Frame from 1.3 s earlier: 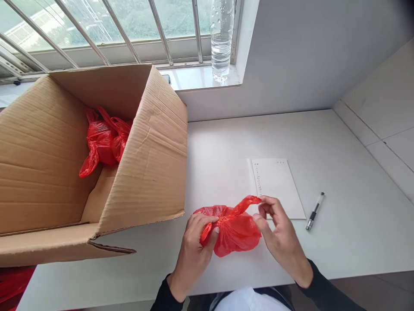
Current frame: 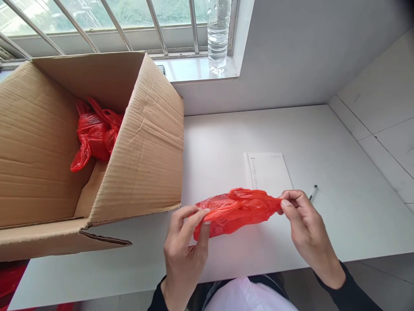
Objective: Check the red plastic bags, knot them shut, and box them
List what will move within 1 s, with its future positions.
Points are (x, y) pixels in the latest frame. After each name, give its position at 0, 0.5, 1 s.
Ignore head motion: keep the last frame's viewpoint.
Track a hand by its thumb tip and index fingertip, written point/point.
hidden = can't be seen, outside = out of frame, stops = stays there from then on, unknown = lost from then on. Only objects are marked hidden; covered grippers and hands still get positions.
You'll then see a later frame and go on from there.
red plastic bag: (236, 212) (221, 216) (222, 221)
left hand: (203, 221)/(211, 214) (198, 233)/(205, 223) (211, 255)/(207, 270)
right hand: (282, 199)/(279, 205) (231, 237)/(219, 224) (236, 228)/(236, 231)

